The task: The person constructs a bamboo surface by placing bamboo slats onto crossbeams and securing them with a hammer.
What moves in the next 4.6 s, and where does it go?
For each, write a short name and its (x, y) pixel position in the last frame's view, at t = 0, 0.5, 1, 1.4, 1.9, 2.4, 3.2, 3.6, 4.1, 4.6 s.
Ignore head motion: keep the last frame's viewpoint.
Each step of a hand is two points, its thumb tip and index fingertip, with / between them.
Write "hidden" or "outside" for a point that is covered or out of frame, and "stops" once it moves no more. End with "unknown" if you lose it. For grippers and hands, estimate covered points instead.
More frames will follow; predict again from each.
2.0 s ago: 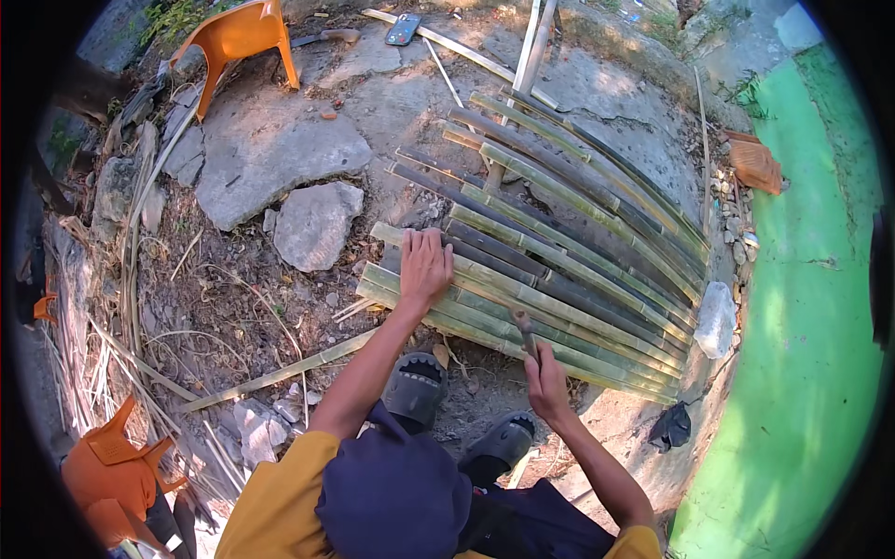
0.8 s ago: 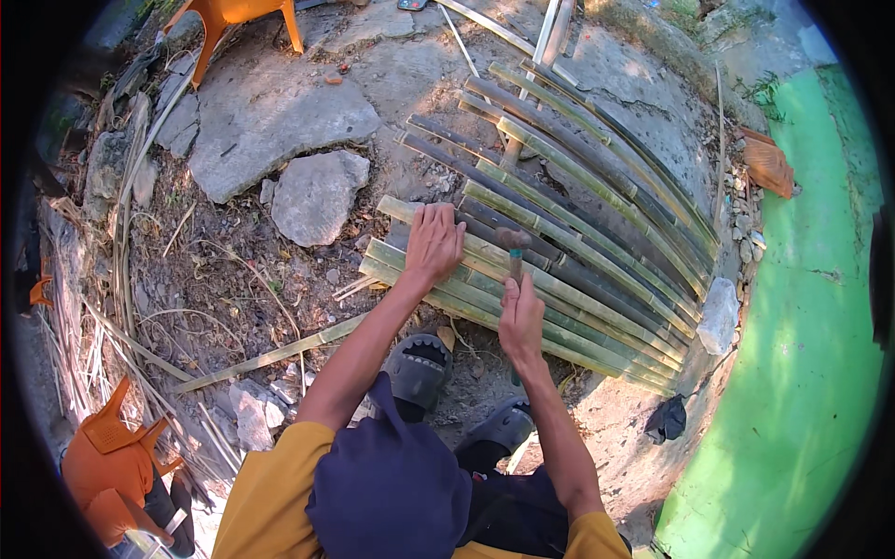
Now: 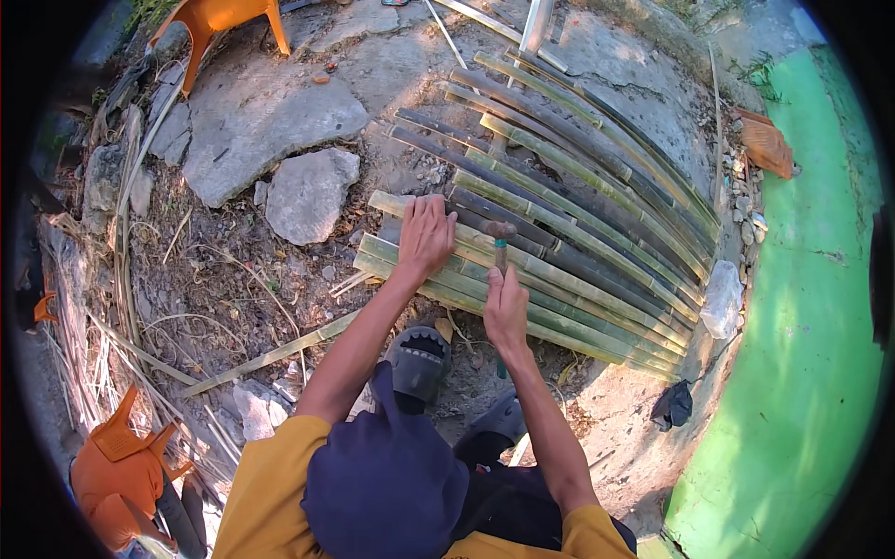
hammer with teal handle: (502, 282) (515, 272) (511, 277) (533, 292) (536, 286) (523, 230) (530, 243) (553, 252) (556, 258) (554, 267)
long pale bamboo slat: (534, 267) (532, 265) (531, 265) (533, 263) (533, 261) (522, 257) (517, 242) (516, 240) (519, 242) (523, 244)
dark bamboo slat: (564, 263) (564, 263) (564, 263) (564, 263) (564, 263) (558, 254) (553, 250) (553, 248) (557, 250) (560, 251)
small flat grey stone: (389, 229) (389, 229) (389, 229) (389, 229) hidden hidden (410, 212) (374, 184) stops
left hand: (454, 208)/(442, 201) (452, 209)/(442, 199) (451, 211)/(441, 201) (456, 210)/(447, 187) (432, 207)/(421, 188) (443, 222)/(435, 213) (411, 240)/(408, 197) (400, 224)/(407, 211) (428, 226)/(418, 231) (425, 223)/(416, 225)
right hand: (494, 267)/(495, 272) (506, 260)/(503, 262) (506, 264)/(500, 258) (529, 279)/(529, 275) (520, 278)/(533, 272) (498, 241)/(523, 212) (507, 246)/(529, 226) (530, 252)/(550, 237) (535, 260)/(553, 245) (535, 268)/(553, 254)

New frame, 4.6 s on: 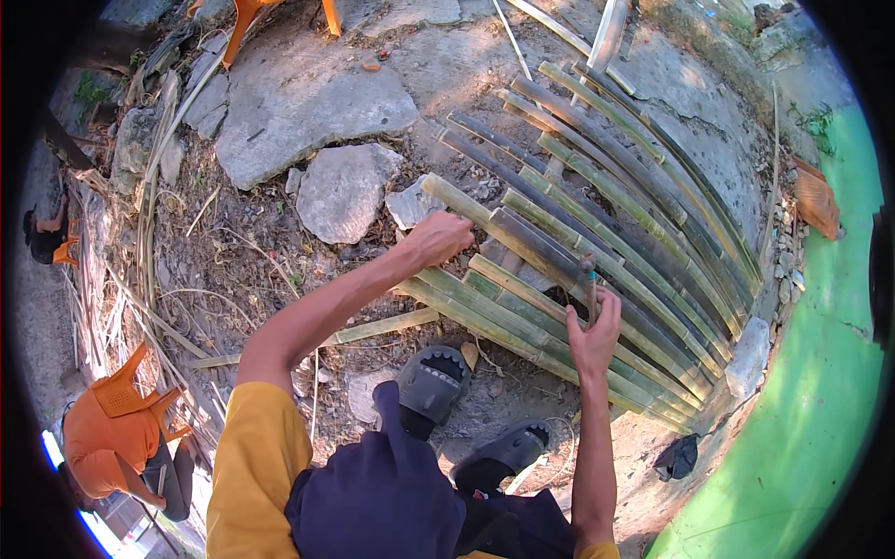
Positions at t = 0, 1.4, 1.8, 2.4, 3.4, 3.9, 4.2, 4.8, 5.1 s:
hammer with teal handle: (592, 307) (565, 293) (534, 286) (529, 296) (495, 289) (486, 286) stops
long pale bamboo slat: (564, 278) (568, 282) (534, 278) stops
dark bamboo slat: (601, 292) (560, 284) stops
small flat grey stone: (411, 205) (411, 205) (434, 217) (435, 222) (398, 221) (398, 221) hidden hidden hidden
panel of green bamboo slats on a crossbeam: (522, 328) (522, 328) (522, 328) (521, 323) (485, 316) stops
left hand: (465, 237)/(455, 237) (414, 189)/(406, 195) (428, 217)/(404, 194) (426, 222)/(406, 202) (398, 225)/(392, 199) (427, 230)/(422, 211) (441, 230)/(435, 213) (444, 230)/(448, 217) (440, 234)/(440, 222)
right hand: (572, 305)/(593, 294) (543, 280)/(564, 266) (501, 276)/(533, 268) (503, 267)/(528, 263) (454, 272)/(471, 253) (454, 264)/(476, 248) (449, 273)/(474, 249) (454, 274)/(474, 254) (460, 273)/(478, 254)

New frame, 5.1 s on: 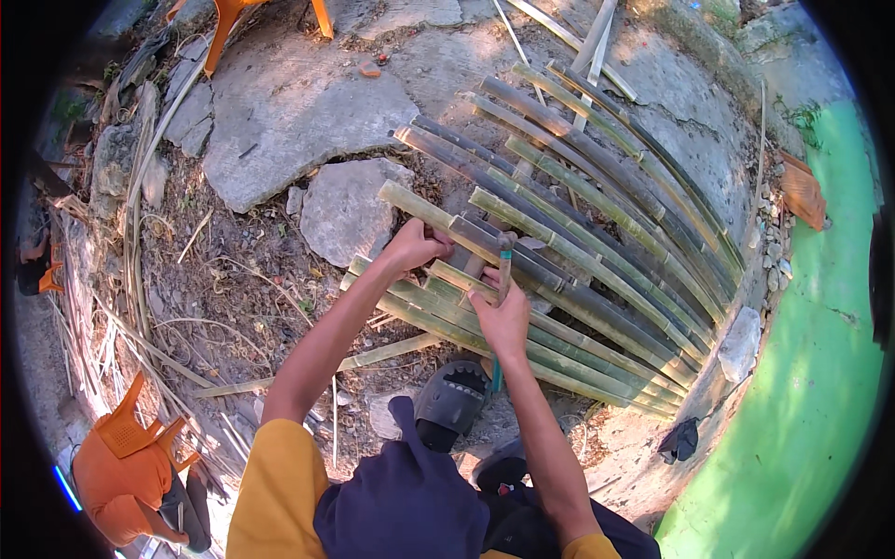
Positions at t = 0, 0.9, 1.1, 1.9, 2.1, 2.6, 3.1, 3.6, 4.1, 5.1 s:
hammer with teal handle: (502, 305) (607, 304) (652, 340) (598, 343) (549, 311) (538, 299) (527, 295) (539, 321) (555, 315) (609, 363)
long pale bamboo slat: (540, 288) (540, 288) (540, 288) (538, 296) (532, 298) (524, 301) (523, 303) (523, 303) (524, 303) (550, 317)
left hand: (452, 250)/(449, 236) (450, 237)/(428, 222) (439, 238)/(419, 225) (417, 217)/(408, 191) (415, 226)/(405, 206) (439, 240)/(435, 228) (469, 273)/(440, 237) (462, 268)/(436, 234) (463, 264)/(435, 235) (447, 276)/(430, 239)
right hand: (476, 289)/(491, 268) (574, 280)/(580, 276) (623, 317)/(625, 310) (572, 325)/(576, 316) (525, 301)/(531, 294) (515, 289)/(521, 281) (501, 280)/(509, 274) (517, 311)/(530, 301) (542, 296)/(547, 293) (602, 344)/(603, 353)

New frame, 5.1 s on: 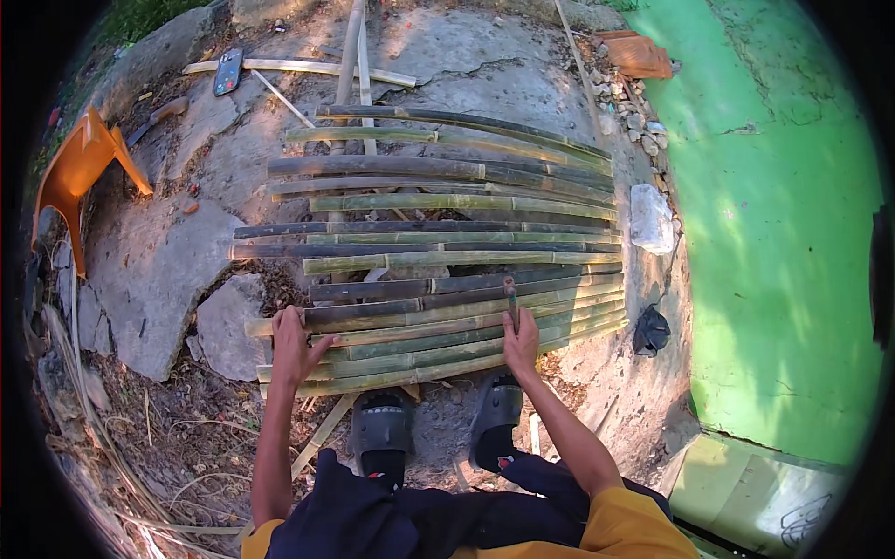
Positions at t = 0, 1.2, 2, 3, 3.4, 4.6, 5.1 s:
hammer with teal handle: (516, 323) (489, 394) (464, 397) stops
long pale bamboo slat: (447, 313) (432, 313) (427, 313) (426, 311) (430, 313) (420, 313) (420, 313)
dark bamboo slat: (475, 296) (475, 296) (475, 296) (475, 296) (458, 294) (447, 295) (447, 295)
dark bamboo slat: (473, 282) (473, 282) (473, 282) (473, 282) (473, 282) (446, 282) (446, 284)
left hand: (335, 337)/(302, 317) (341, 331)/(305, 310) (342, 334)/(305, 305) (336, 325)/(306, 308) (343, 319)/(307, 306) (340, 272)/(309, 261) (324, 272)/(296, 269)
right hand: (504, 309)/(513, 314) (475, 401)/(469, 394) (442, 379)/(437, 370) (399, 343)/(394, 328) (436, 279)/(438, 264) (418, 274)/(425, 260) (387, 271)/(384, 257)

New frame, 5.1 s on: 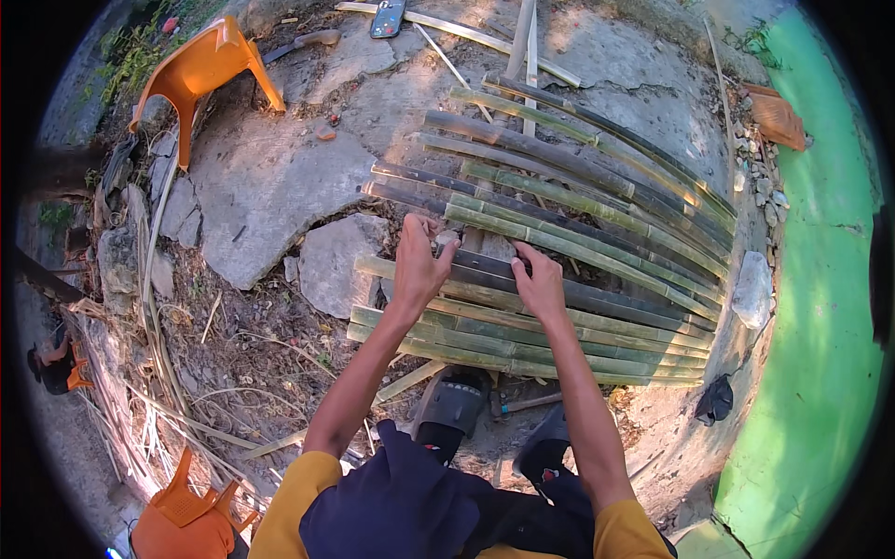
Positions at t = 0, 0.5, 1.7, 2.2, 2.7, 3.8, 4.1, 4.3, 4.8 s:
left hand: (452, 237)/(424, 226) (439, 254)/(422, 251) (469, 332)/(466, 317) (457, 330)/(458, 320) (450, 315)/(416, 249) (450, 304)/(421, 280) (451, 303)/(421, 281) (451, 303)/(423, 279) (454, 302)/(431, 271)
right hand: (511, 256)/(511, 241) (510, 274)/(514, 257) (477, 320)/(477, 313) (475, 323)/(476, 314) (491, 297)/(490, 284) (470, 295)/(474, 293) (470, 297)/(473, 294) (472, 296)/(474, 293) (479, 288)/(481, 286)

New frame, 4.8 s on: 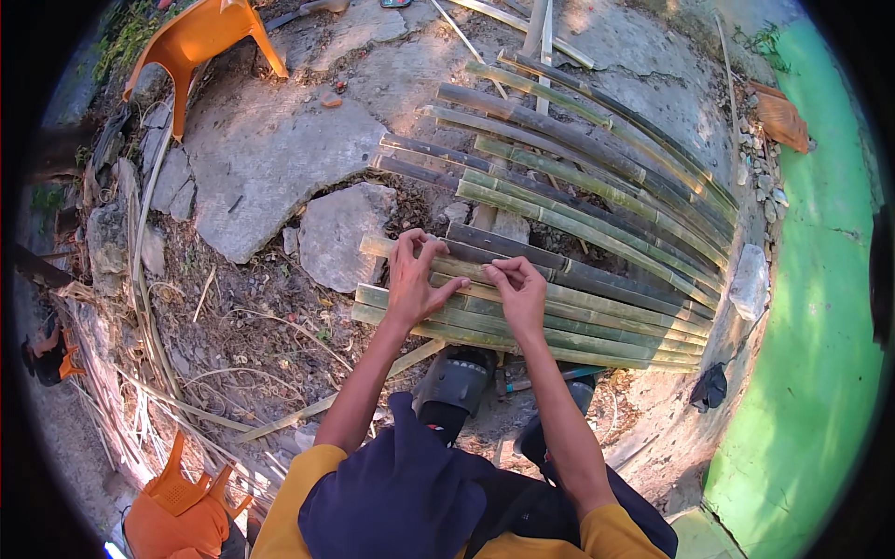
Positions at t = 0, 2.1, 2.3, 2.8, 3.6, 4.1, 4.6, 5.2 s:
hammer with teal handle: (540, 380) (540, 380) (540, 380) (540, 380) (543, 381) (553, 375) (514, 327) (518, 339)
left hand: (464, 279)/(442, 246) (462, 288)/(447, 258) (466, 288)/(454, 261) (471, 279)/(469, 268) stops
right hand: (490, 265)/(492, 263) (483, 279)/(484, 270) (482, 281)/(483, 272) (478, 282)/(478, 273) (541, 385)/(540, 375) (538, 376)/(540, 354) (509, 329)/(514, 303) (506, 335)/(510, 307)

